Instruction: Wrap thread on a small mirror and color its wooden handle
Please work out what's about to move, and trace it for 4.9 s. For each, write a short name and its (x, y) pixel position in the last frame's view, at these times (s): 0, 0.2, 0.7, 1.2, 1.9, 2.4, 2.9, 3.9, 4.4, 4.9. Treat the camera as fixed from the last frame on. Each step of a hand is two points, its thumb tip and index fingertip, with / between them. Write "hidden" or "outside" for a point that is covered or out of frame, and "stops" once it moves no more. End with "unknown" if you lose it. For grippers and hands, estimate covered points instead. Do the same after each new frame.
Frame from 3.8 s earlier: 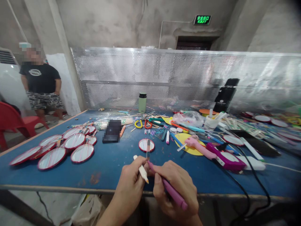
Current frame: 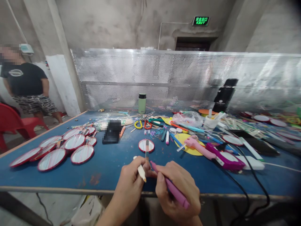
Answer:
pink marker: (169, 185) (169, 187) (166, 187) (166, 187) (167, 186) (182, 179) (174, 150) (174, 150) (176, 148) (182, 178)
white marker with orange tip: (141, 170) (140, 170) (142, 171) (142, 171) (142, 171) (141, 170) (142, 174) (141, 179) (142, 180) (142, 171)
thin wooden handle stick: (147, 153) (147, 153) (148, 153) (148, 153) (148, 153) (148, 152) (151, 156) (155, 161) (156, 159) (150, 152)
left hand: (150, 164)/(151, 176) (149, 162)/(150, 175) (149, 164)/(148, 176) (149, 164)/(148, 176) (149, 164)/(149, 176) (150, 163)/(150, 173) (154, 167)/(153, 179) (157, 172)/(155, 187) (157, 172)/(157, 185) (153, 164)/(154, 175)
right hand: (162, 173)/(157, 170) (162, 174)/(157, 172) (159, 174)/(155, 172) (159, 174)/(155, 172) (160, 175)/(155, 172) (171, 168)/(169, 158) (160, 148)/(161, 140) (159, 155)/(160, 145) (164, 149)/(164, 140) (172, 171)/(168, 161)

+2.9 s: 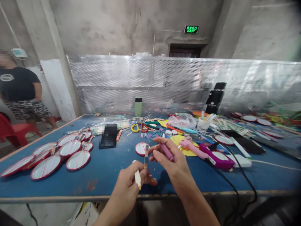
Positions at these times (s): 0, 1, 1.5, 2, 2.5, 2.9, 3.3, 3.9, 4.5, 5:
pink marker: (167, 151) (167, 151) (168, 150) (173, 177) (165, 179) (161, 181) stops
thin wooden handle stick: (146, 158) (150, 163) (150, 161) (145, 155) (143, 150) stops
left hand: (149, 169)/(148, 180) (151, 173)/(150, 187) (151, 173)/(152, 186) (147, 166)/(149, 177) (145, 164)/(147, 175) stops
right hand: (154, 150)/(155, 142) (153, 157)/(154, 147) (157, 151)/(158, 143) (165, 172)/(161, 162) (158, 169)/(153, 167) (154, 171)/(149, 169) stops

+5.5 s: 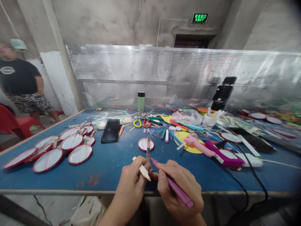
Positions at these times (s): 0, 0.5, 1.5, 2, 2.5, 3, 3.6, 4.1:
pink marker: (172, 183) (171, 183) (134, 119) (122, 110) (109, 121) (114, 107) (157, 119) (136, 122)
white marker with orange tip: (142, 169) (142, 169) (127, 179) (128, 177) (130, 177) (129, 176) (136, 178) (136, 174)
thin wooden handle stick: (149, 148) (148, 148) (134, 152) (136, 150) (139, 151) (137, 150) (145, 152) (146, 150)
left hand: (151, 164)/(152, 176) (151, 164)/(152, 175) (138, 164)/(143, 173) (138, 163)/(144, 176) (140, 164)/(146, 176) (138, 163)/(144, 176) (144, 165)/(149, 178) (144, 161)/(149, 173)
right hand: (163, 170)/(158, 168) (162, 170)/(158, 168) (131, 126)/(124, 126) (123, 118)/(113, 117) (112, 126)/(105, 128) (115, 114)/(107, 112) (147, 124)/(145, 120) (131, 129)/(127, 126)

